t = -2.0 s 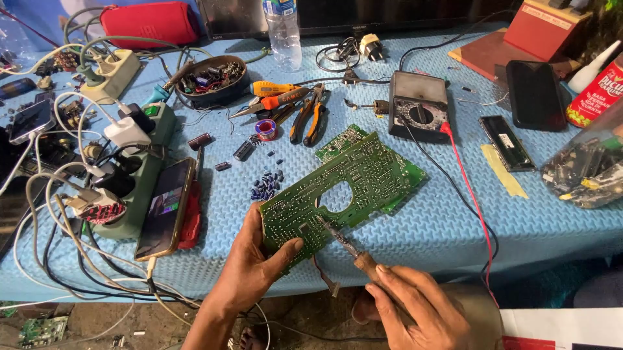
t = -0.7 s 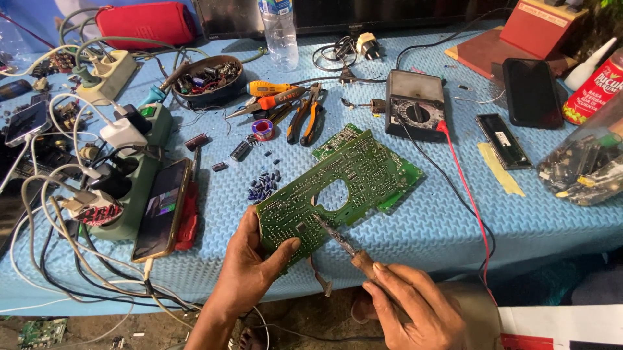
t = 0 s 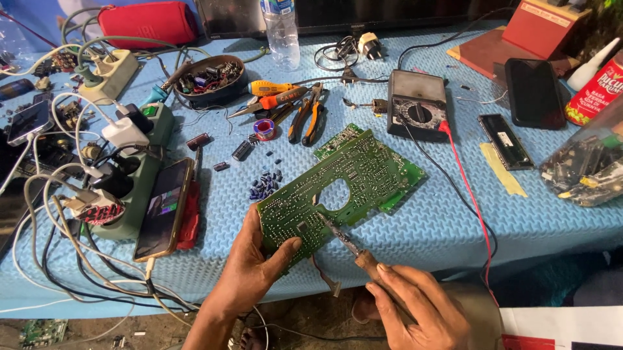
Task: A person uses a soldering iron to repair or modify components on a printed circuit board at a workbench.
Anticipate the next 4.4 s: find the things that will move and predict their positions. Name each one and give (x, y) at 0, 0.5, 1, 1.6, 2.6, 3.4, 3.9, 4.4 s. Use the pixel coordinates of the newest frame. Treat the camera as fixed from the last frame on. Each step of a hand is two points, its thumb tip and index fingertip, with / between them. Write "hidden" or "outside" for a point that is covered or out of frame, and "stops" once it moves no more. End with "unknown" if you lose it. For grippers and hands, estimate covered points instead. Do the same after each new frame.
large circuit board with round cutout: (332, 196) (331, 197) (332, 199) (330, 199) (311, 181) (305, 173) stops
wooden-handled soldering iron: (366, 261) (363, 260) (364, 261) (365, 258) (351, 218) (347, 201) stops
left hand: (296, 238)/(291, 202) (295, 236)/(292, 202) (295, 241)/(294, 206) (294, 239)/(292, 206) (274, 210)/(274, 173) (270, 208)/(242, 163) (272, 206)/(259, 158) (272, 206)/(262, 159)
right hand: (371, 280)/(382, 268) (370, 280)/(378, 268) (371, 280)/(380, 268) (372, 276)/(378, 263) (359, 234)/(360, 220) (357, 215)/(358, 203) stops

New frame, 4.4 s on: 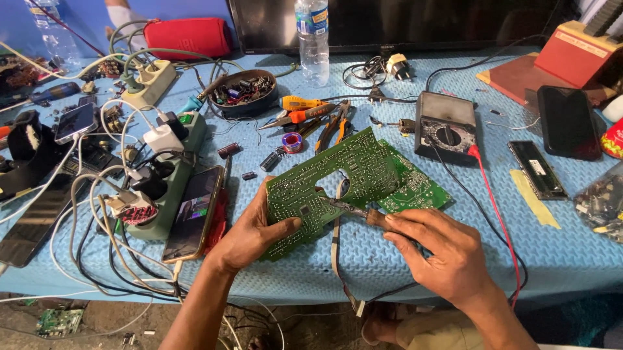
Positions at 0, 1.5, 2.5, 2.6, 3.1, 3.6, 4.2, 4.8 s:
large circuit board with round cutout: (330, 189) (330, 188) (329, 188) (329, 189) (328, 189) (323, 186) (348, 212) (381, 253)
wooden-handled soldering iron: (376, 218) (373, 219) (376, 221) (377, 221) (376, 221) (398, 212) (494, 183) (489, 182)
left hand: (299, 217)/(291, 171) (301, 216)/(299, 179) (300, 217)/(301, 184) (299, 219)/(300, 183) (298, 219)/(299, 182) (297, 216)/(294, 182) (302, 247)/(313, 231) (324, 271)/(336, 261)
right hand: (386, 233)/(389, 223) (384, 236)/(385, 223) (386, 238)/(390, 226) (386, 237)/(390, 226) (387, 239)/(391, 227) (404, 233)/(416, 214) (490, 209)/(507, 196) (485, 209)/(503, 195)

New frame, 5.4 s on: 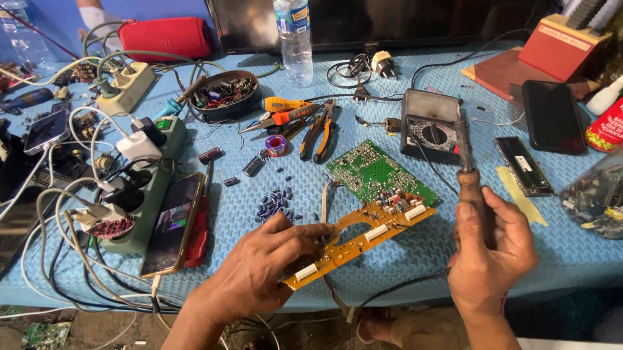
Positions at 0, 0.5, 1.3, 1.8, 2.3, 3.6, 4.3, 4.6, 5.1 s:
large circuit board with round cutout: (359, 236) (339, 207) (322, 189) (320, 187) (320, 188) (311, 179) stops
wooden-handled soldering iron: (469, 183) (466, 184) (379, 226) (372, 227) (367, 226) (356, 222) (354, 227) stops
left hand: (294, 259)/(311, 257) (284, 246)/(313, 219) (294, 221)/(296, 192) (292, 216)/(292, 198) (291, 212)/(292, 200) (284, 207)/(285, 187) stops
right hand: (467, 209)/(485, 195) (463, 211)/(481, 197) (391, 246)/(399, 226) (385, 248)/(390, 227) (382, 247)/(382, 228) (373, 242)/(372, 224) (370, 246)/(368, 230) stops

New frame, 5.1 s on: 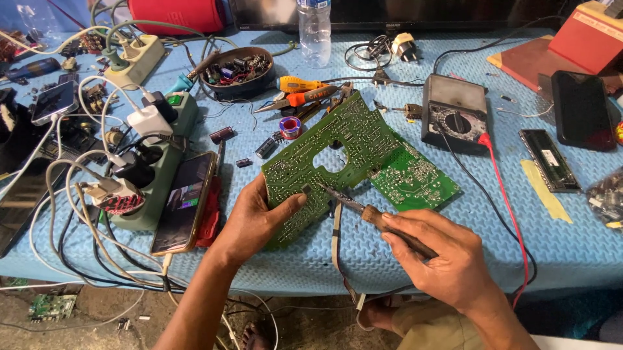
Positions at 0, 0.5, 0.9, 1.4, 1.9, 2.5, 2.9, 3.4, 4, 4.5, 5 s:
left hand: (303, 196)/(301, 171) (304, 197)/(300, 180) (305, 197)/(300, 176) (305, 198)/(301, 177) (305, 199)/(299, 185) (304, 198)/(300, 177) (304, 197)/(301, 170) (305, 197)/(306, 167) (304, 197)/(308, 171) (305, 198)/(303, 169) (305, 198)/(302, 173)

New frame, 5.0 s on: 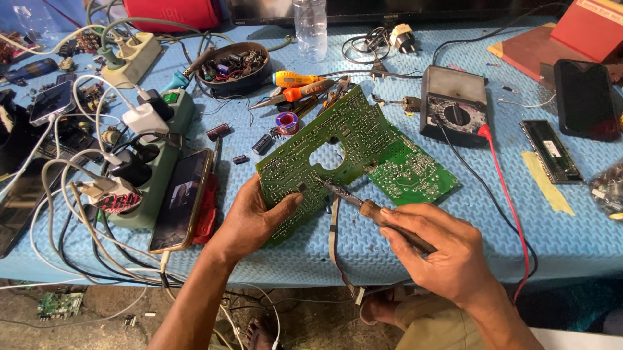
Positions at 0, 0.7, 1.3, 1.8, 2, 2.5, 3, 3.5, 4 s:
left hand: (300, 194)/(297, 169) (299, 194)/(297, 169) (301, 194)/(300, 172) (301, 195)/(298, 171) (301, 194)/(298, 169) (301, 194)/(300, 173) (301, 195)/(301, 175) (302, 196)/(302, 182) (301, 195)/(303, 189)

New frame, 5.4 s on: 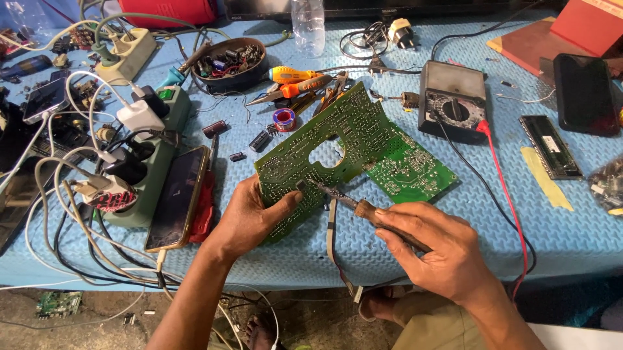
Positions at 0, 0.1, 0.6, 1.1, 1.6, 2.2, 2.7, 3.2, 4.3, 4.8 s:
large circuit board with round cutout: (323, 157) (323, 156) (322, 156) (322, 156) (321, 156) (321, 156) (320, 157) (319, 155) (373, 191) (374, 192)
wooden-handled soldering iron: (365, 209) (366, 209) (367, 208) (367, 208) (368, 206) (368, 207) (368, 206) (440, 191) (482, 164) (479, 164)
left hand: (300, 192)/(301, 182) (299, 193)/(301, 184) (299, 193)/(302, 184) (299, 192)/(302, 188) (298, 192)/(300, 187) (298, 192)/(301, 189) (298, 192)/(302, 186) (296, 196)/(289, 159) (314, 231)/(321, 221) (319, 232)/(323, 218)
right hand: (381, 232)/(379, 218) (381, 232)/(381, 216) (383, 230)/(382, 214) (383, 231)/(382, 215) (385, 229)/(384, 212) (384, 229)/(383, 212) (384, 230)/(382, 212) (450, 215)/(459, 197) (484, 190)/(495, 177) (481, 192)/(494, 178)

